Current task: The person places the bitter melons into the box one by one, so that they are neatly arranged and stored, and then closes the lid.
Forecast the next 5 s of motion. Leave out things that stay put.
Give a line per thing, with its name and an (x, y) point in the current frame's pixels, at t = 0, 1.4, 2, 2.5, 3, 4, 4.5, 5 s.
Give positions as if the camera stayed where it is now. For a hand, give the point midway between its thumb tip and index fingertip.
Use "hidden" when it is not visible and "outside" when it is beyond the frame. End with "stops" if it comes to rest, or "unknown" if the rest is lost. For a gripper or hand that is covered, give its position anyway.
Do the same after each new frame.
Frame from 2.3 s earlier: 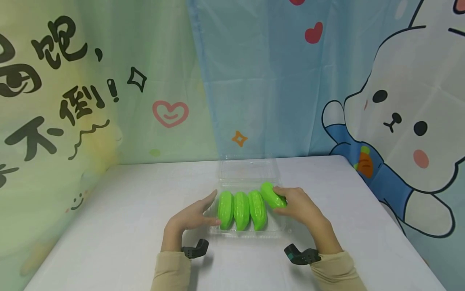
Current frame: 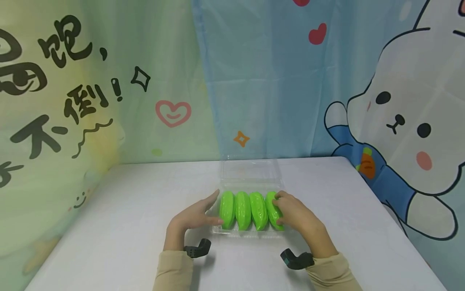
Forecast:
right hand: (280, 212) (279, 207) (285, 181) (285, 170) stops

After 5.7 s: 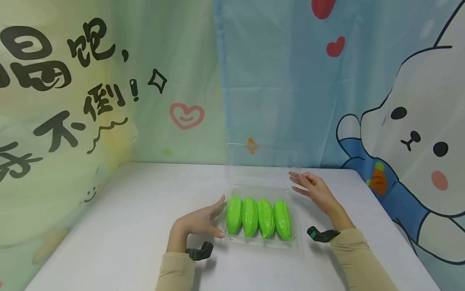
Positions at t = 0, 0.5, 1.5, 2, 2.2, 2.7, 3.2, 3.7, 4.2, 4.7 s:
clear plastic box with hinged lid: (261, 198) (261, 202) (260, 211) (258, 214) (259, 213) (258, 212) (260, 212) (257, 213) stops
right hand: (300, 178) (299, 177) (297, 189) (296, 191) (297, 193) (298, 203) (303, 212) (301, 221) (300, 230) (300, 235)

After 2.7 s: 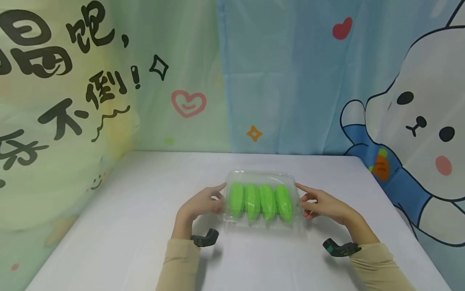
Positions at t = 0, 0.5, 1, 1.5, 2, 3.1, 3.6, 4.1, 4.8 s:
left hand: (231, 192) (232, 203) (230, 213) stops
right hand: (301, 191) (306, 199) (304, 208) (303, 216) (302, 221) (300, 221) stops

